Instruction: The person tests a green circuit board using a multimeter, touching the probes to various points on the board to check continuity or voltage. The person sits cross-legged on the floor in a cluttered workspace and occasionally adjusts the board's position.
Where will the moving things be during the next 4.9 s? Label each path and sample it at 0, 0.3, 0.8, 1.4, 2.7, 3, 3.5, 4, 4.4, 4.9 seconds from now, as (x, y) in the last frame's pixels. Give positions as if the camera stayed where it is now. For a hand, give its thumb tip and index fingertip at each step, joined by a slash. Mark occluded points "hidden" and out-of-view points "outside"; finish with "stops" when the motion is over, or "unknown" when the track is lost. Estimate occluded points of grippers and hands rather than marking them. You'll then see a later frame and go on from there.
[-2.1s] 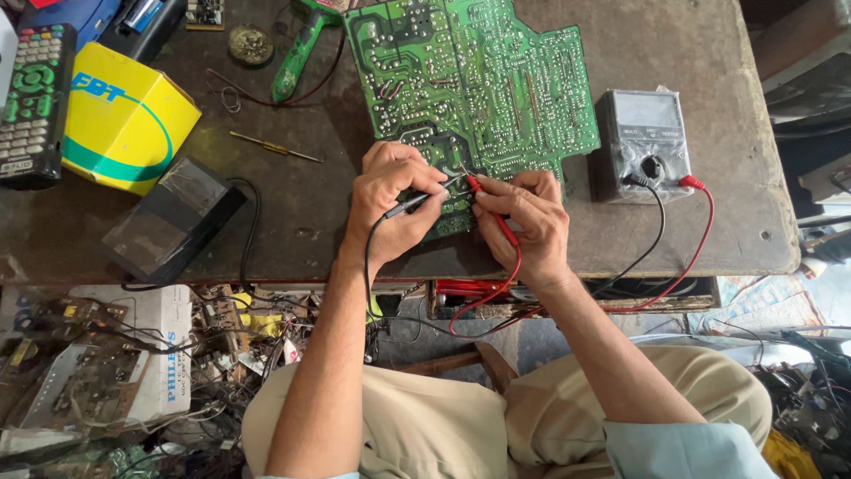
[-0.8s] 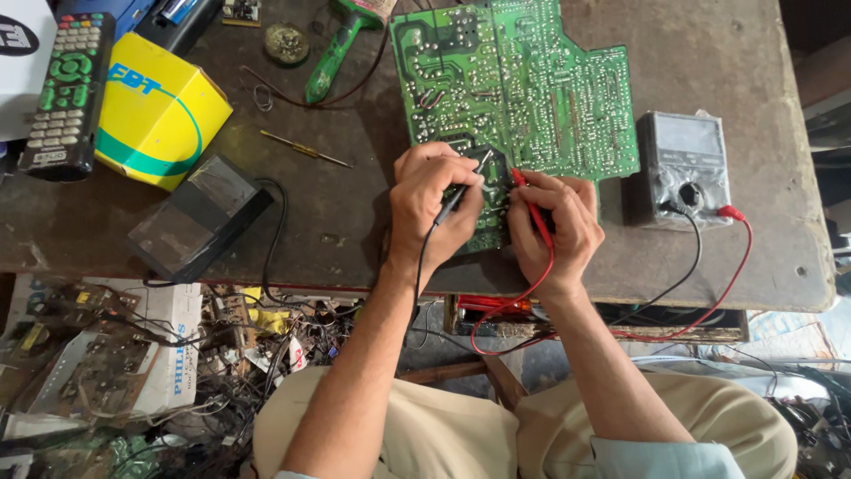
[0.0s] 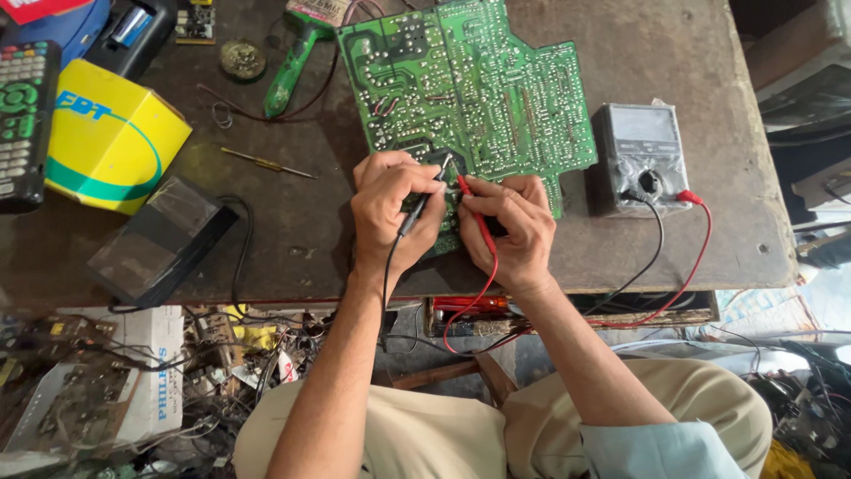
green circuit board: (468, 117) (468, 117) (468, 117) (468, 117) (465, 123) (468, 126) (470, 167) (476, 178) (495, 184) (493, 189)
red multimeter probe: (476, 210) (494, 199) (489, 197) (478, 202) (587, 211) (574, 228) (576, 273) (583, 293) (614, 301) (615, 329)
black multimeter probe: (420, 204) (417, 208) (411, 212) (413, 207) (375, 214) (372, 223) (388, 320) (408, 364) (455, 381) (424, 418)
left hand: (441, 188)/(434, 186) (438, 192)/(432, 192) (436, 193)/(430, 194) (435, 191)/(430, 192) (406, 193)/(395, 192) (403, 200)/(393, 200) (416, 292)/(410, 298) (431, 338)/(431, 347) (474, 355)/(477, 365) (450, 392)/(442, 391)
right hand: (466, 209)/(469, 200) (483, 195)/(485, 186) (478, 195)/(481, 186) (470, 201)/(472, 192) (572, 222)/(578, 211) (560, 234)/(565, 215) (556, 293)/(568, 270) (561, 316)/(576, 290) (590, 307)/(608, 296) (601, 314)/(618, 301)

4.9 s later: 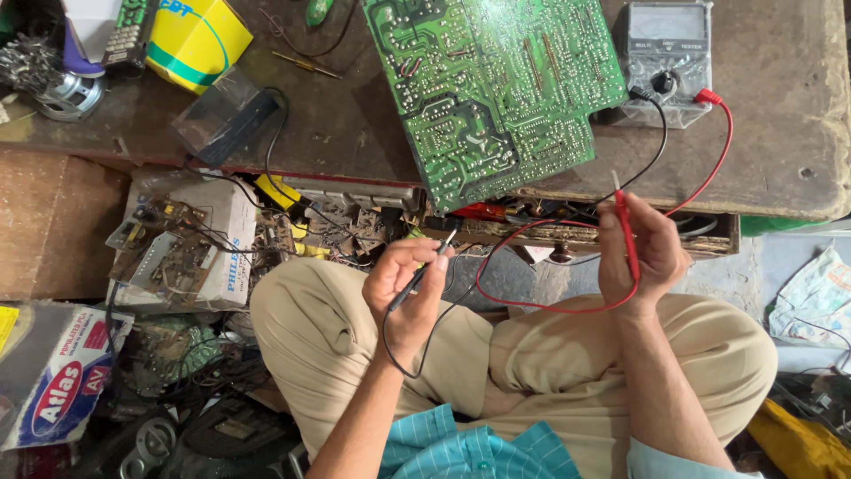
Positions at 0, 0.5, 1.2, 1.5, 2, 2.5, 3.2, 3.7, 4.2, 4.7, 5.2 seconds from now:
green circuit board: (493, 75) (493, 75) (493, 75) (493, 75) (493, 75) (493, 75) (511, 69) (514, 52) (511, 50) stops
red multimeter probe: (625, 229) (587, 236) (584, 236) (581, 238) (581, 242) (610, 219) (626, 202) (630, 175) (606, 179) (612, 138) (608, 128)
black multimeter probe: (416, 275) (341, 152) (346, 161) (348, 160) (345, 160) (391, 245) (422, 231) (429, 166) (426, 168) (412, 155) (417, 151)
left hand: (442, 259)/(433, 255) (374, 136)/(363, 124) (368, 136)/(355, 127) (369, 139)/(354, 128) (371, 139)/(358, 129) (418, 225)/(409, 210) (458, 215)/(448, 198) (468, 152)/(456, 135) (471, 150)/(459, 141) (458, 144)/(446, 132) (465, 135)/(450, 125)
right hand: (612, 213)/(630, 199) (571, 224)/(577, 212) (566, 223)/(572, 213) (565, 223)/(571, 214) (564, 225)/(569, 215) (596, 193)/(595, 182) (608, 172)/(611, 162) (613, 142)/(621, 129) (608, 150)/(595, 140) (594, 129)/(595, 112) (598, 121)/(596, 107)

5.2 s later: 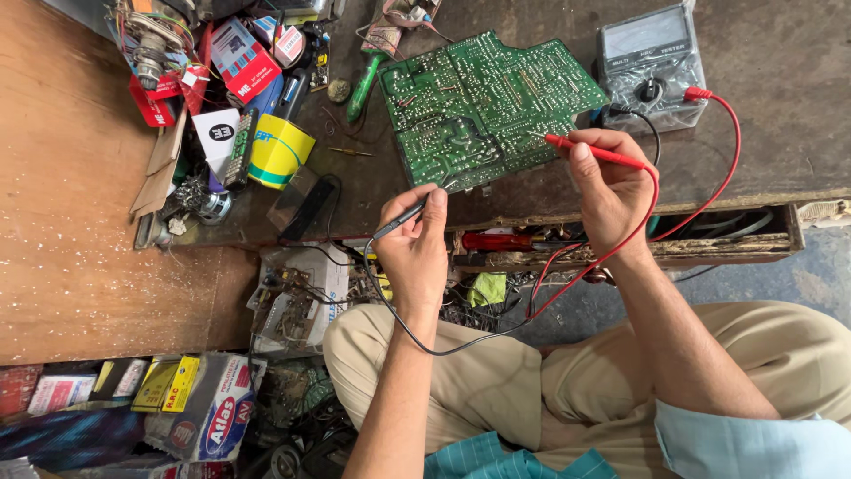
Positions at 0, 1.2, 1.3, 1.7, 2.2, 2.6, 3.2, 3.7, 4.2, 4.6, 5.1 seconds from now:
red multimeter probe: (593, 152) (537, 171) (533, 172) (530, 173) (528, 173) (531, 172) (530, 170) (527, 155) (550, 182) (522, 256) (506, 310)
black multimeter probe: (404, 216) (414, 208) (414, 206) (414, 207) (411, 206) (413, 203) (411, 199) (405, 185) (432, 239) (465, 294) (470, 314)
left hand: (439, 196)/(433, 189) (454, 190)/(444, 180) (454, 190)/(445, 181) (452, 191)/(444, 182) (451, 189)/(443, 182) (454, 185)/(444, 179) (451, 180)/(441, 174) (444, 168)/(435, 163) (462, 225)/(457, 219) (483, 282)/(479, 269) (481, 307)/(479, 272)
right hand: (577, 149)/(577, 136) (519, 176)/(520, 161) (516, 177)/(517, 163) (513, 178)/(512, 165) (512, 179)/(512, 168) (515, 176)/(516, 167) (514, 173)/(515, 165) (511, 159)/(512, 151) (535, 182)/(537, 175) (506, 259)/(501, 240) (486, 319)/(483, 293)

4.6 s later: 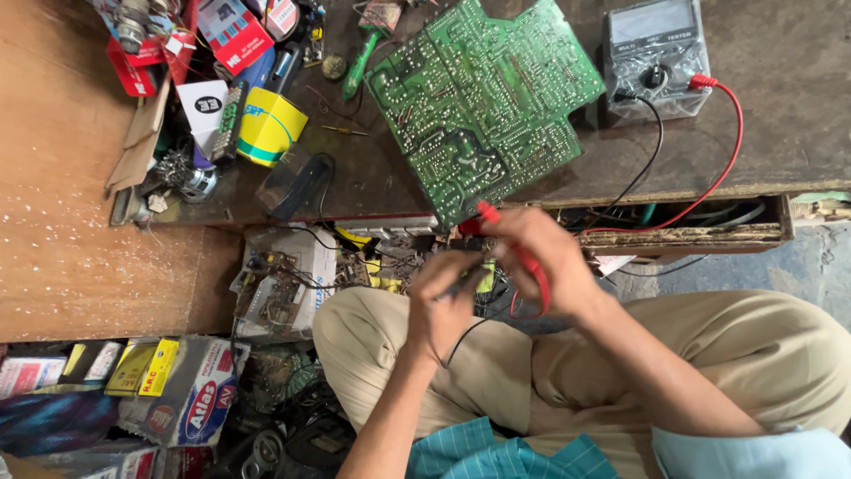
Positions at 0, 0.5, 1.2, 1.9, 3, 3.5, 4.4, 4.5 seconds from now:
green circuit board: (484, 104) (484, 104) (484, 104) (490, 97) (492, 93) (496, 94) (497, 88) (498, 84)
red multimeter probe: (516, 246) (497, 301) (417, 246) (426, 217) (415, 194) (415, 193) (413, 171) (409, 161)
black multimeter probe: (456, 283) (461, 304) (563, 244) (545, 226) (539, 195) (533, 192) (529, 181) (529, 173)
left hand: (475, 272)/(470, 258) (473, 298)/(470, 261) (434, 236)/(431, 222) (454, 206)/(450, 195) (446, 181)/(442, 174) (445, 179)/(444, 173) (442, 159)/(442, 156) (442, 147)/(442, 145)
right hand: (499, 249)/(494, 229) (477, 310)/(474, 284) (533, 231)/(536, 224) (516, 219)/(527, 207) (510, 193)/(517, 182) (505, 191)/(509, 178) (501, 183)/(504, 167) (500, 174)/(504, 159)

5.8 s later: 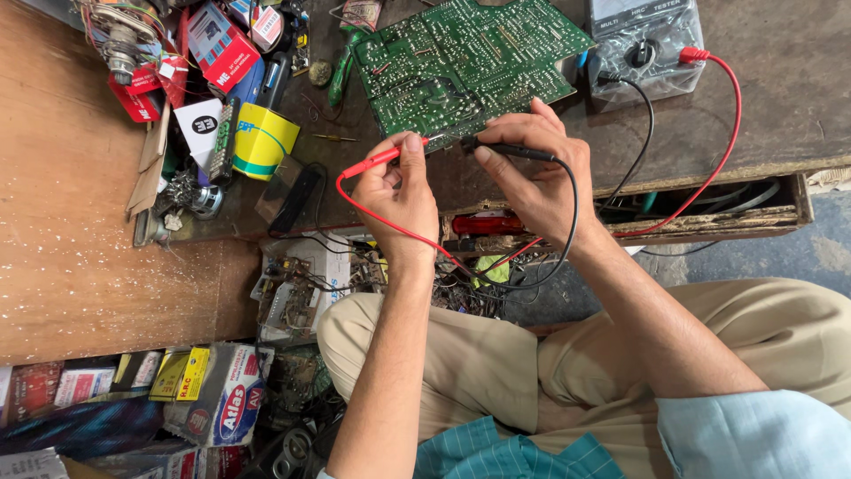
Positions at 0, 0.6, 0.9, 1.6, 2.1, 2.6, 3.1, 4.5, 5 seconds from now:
green circuit board: (469, 67) (473, 74) (475, 74) (475, 75) (477, 77) (475, 79) (475, 79) (458, 95) (439, 106)
red multimeter probe: (382, 157) (390, 159) (392, 159) (395, 161) (393, 164) (388, 173) (393, 175) (391, 214) (377, 224)
black multimeter probe: (511, 149) (516, 167) (515, 169) (513, 166) (527, 163) (525, 172) (521, 175) (525, 219) (571, 212)
left hand: (411, 138)/(413, 134) (419, 139)/(425, 144) (423, 139)/(427, 146) (425, 141)/(427, 149) (423, 146)/(428, 148) (413, 151)/(425, 157) (421, 152)/(430, 160) (408, 199)/(417, 197) (393, 213)/(401, 209)
right hand: (482, 154)/(485, 140) (486, 171)/(488, 160) (484, 171)/(486, 160) (488, 169)/(490, 157) (501, 165)/(504, 154) (496, 174)/(497, 164) (490, 179)/(493, 168) (501, 218)/(503, 208) (554, 207)/(553, 195)

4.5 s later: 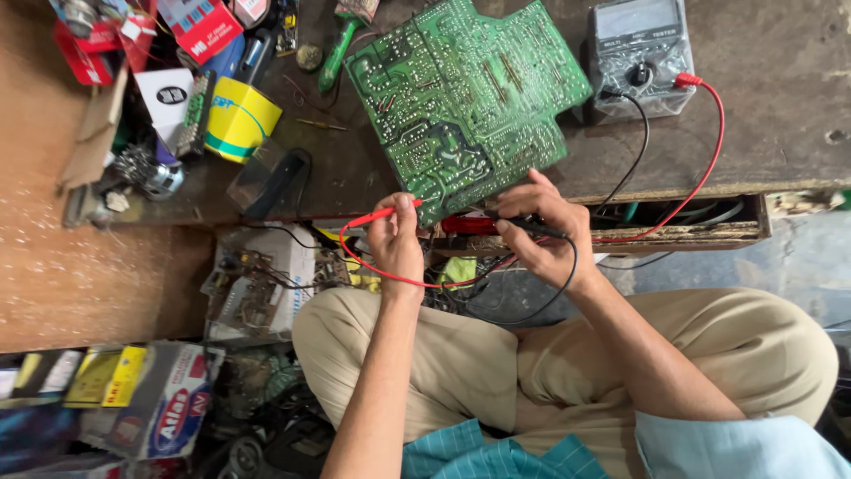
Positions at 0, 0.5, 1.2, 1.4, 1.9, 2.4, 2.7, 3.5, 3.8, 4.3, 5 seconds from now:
green circuit board: (468, 101) (443, 110) (426, 107) (453, 111) (459, 113) (427, 110) (422, 111) (431, 112) stops
red multimeter probe: (383, 213) (365, 222) (392, 230) (423, 200) (418, 201) (419, 204) (414, 195) (429, 182) (431, 184) (436, 180) (437, 178)
black multimeter probe: (528, 225) (567, 221) (548, 215) (554, 214) (556, 213) (533, 216) (529, 213) (541, 167) (548, 165) stops
left hand: (403, 199)/(410, 198) (384, 212)/(391, 209) (411, 214)/(400, 203) (447, 186)/(436, 175) (440, 184)/(428, 177) (441, 181)/(419, 176) (435, 172)/(415, 166) (446, 170)/(429, 162) (451, 173)/(431, 170) (455, 168)/(438, 168) (455, 168)/(440, 169)
right hand: (504, 223)/(509, 213) (550, 215)/(551, 205) (532, 202)/(536, 192) (536, 199)/(540, 189) (538, 202)/(539, 192) (522, 206)/(519, 198) (523, 201)/(518, 191) (523, 164)/(522, 151) stops

